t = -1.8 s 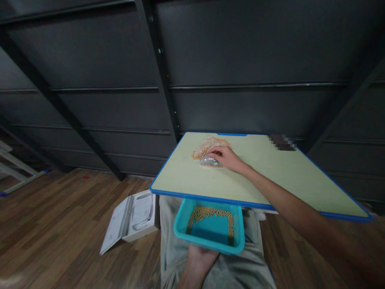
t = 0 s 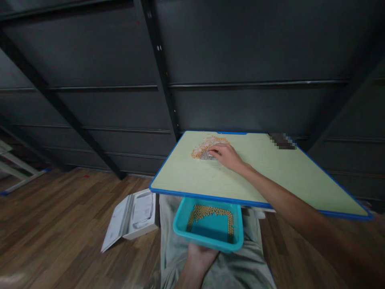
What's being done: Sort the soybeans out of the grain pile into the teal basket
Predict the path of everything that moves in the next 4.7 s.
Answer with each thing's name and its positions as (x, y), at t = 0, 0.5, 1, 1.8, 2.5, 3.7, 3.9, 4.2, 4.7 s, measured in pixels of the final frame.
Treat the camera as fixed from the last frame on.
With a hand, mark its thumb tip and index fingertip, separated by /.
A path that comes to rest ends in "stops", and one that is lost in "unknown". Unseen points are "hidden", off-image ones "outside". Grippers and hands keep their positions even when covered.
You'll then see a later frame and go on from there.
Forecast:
teal plastic basket: (209, 223) (210, 223) (209, 223) (210, 223) (207, 223) (198, 223) (198, 223) (198, 223) (204, 223)
clear plastic scraper: (209, 155) (209, 152) (207, 156) (205, 160) (201, 166) (199, 173) (199, 181) (199, 182) (212, 168)
left hand: (201, 220)/(209, 212) (201, 220)/(211, 214) (202, 221)/(209, 214) (202, 219)/(211, 215) (198, 218)/(207, 209) (192, 219)/(200, 210) (191, 219)/(199, 211) (193, 220)/(200, 211) (203, 219)/(208, 213)
right hand: (210, 153)/(206, 153) (212, 149)/(208, 149) (209, 153)/(205, 153) (207, 156)/(202, 155) (203, 163)/(198, 162) (200, 167)/(199, 166) (197, 177)/(196, 175) (197, 177)/(196, 175) (211, 162)/(209, 162)

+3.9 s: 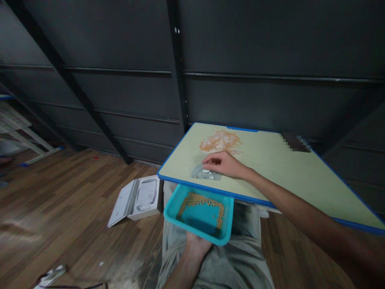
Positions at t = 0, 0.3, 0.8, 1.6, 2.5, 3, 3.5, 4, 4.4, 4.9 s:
clear plastic scraper: (206, 173) (206, 173) (220, 162) (217, 152) (243, 141) (248, 142) (240, 145) (237, 145) (237, 146) (233, 145)
left hand: (194, 208)/(202, 201) (195, 209)/(203, 201) (206, 209)/(212, 204) (203, 209)/(210, 203) (207, 212)/(212, 205) stops
right hand: (205, 168)/(203, 166) (205, 168)/(204, 166) (219, 155)/(218, 155) (218, 147)/(217, 148) (247, 136)/(245, 132) (253, 138)/(251, 135) (243, 142)/(240, 139) (241, 141)/(238, 140) (238, 139)/(235, 139) (234, 140)/(231, 140)

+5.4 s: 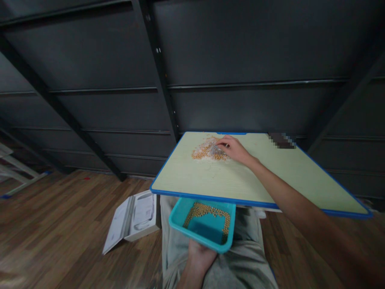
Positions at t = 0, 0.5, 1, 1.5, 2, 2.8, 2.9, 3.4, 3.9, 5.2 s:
clear plastic scraper: (216, 149) (214, 151) (213, 152) (213, 153) (212, 155) (211, 158) (211, 158) (210, 159) (209, 160) (207, 164)
right hand: (219, 146)/(215, 146) (217, 149)/(212, 149) (216, 149)/(211, 148) (216, 150)/(211, 149) (216, 153)/(210, 151) (214, 154)/(208, 153) (214, 154)/(208, 153) (213, 154)/(207, 153) (212, 155)/(207, 154) (209, 160)/(203, 158)

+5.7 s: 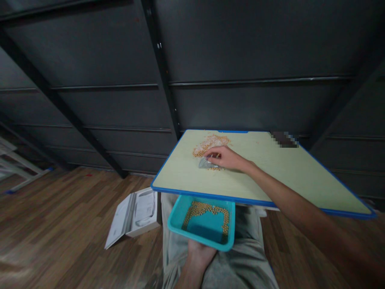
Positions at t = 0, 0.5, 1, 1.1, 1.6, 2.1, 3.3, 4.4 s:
clear plastic scraper: (208, 164) (207, 165) (207, 168) (207, 169) (205, 179) (203, 178) (218, 171) (210, 158)
left hand: (201, 217)/(205, 212) (201, 217)/(206, 210) (202, 217)/(208, 210) (202, 217)/(207, 209) (204, 216)/(210, 209) (204, 215)/(210, 207) (204, 216)/(209, 211) (206, 216)/(212, 207)
right hand: (209, 160)/(204, 159) (208, 163)/(203, 160) (208, 166)/(201, 162) (207, 166)/(201, 162) (206, 178)/(199, 173) (203, 175)/(197, 171) (216, 169)/(212, 166) (212, 157)/(205, 155)

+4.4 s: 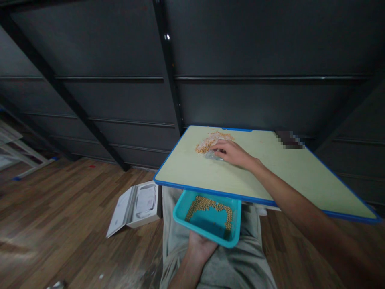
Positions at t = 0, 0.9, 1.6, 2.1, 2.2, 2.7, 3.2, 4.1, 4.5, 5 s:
clear plastic scraper: (213, 155) (219, 146) (217, 149) (217, 148) (217, 148) (216, 149) (217, 149) (216, 150) (216, 153) (216, 155)
right hand: (215, 153)/(208, 151) (223, 143)/(218, 141) (220, 147)/(214, 145) (220, 145)/(215, 144) (220, 146)/(215, 145) (220, 147)/(214, 146) (220, 147)/(215, 146) (219, 148)/(214, 147) (218, 150)/(213, 148) (217, 152)/(212, 150)

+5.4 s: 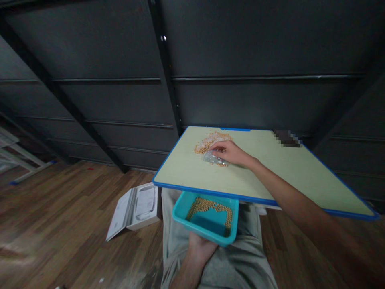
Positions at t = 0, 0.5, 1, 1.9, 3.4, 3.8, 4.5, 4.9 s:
clear plastic scraper: (212, 157) (212, 158) (211, 162) (205, 181) (232, 160) (228, 162) (216, 162) (218, 163)
left hand: (205, 212)/(212, 207) (206, 212)/(212, 209) (205, 212)/(211, 208) (204, 211)/(213, 202) (206, 213)/(212, 202) (201, 211)/(208, 200) (203, 211)/(209, 199) (205, 210)/(212, 199)
right hand: (214, 154)/(209, 152) (214, 154)/(208, 152) (210, 159)/(205, 157) (203, 179)/(198, 174) (235, 156)/(230, 153) (229, 159)/(224, 156) (219, 158)/(214, 155) (220, 160)/(216, 157)

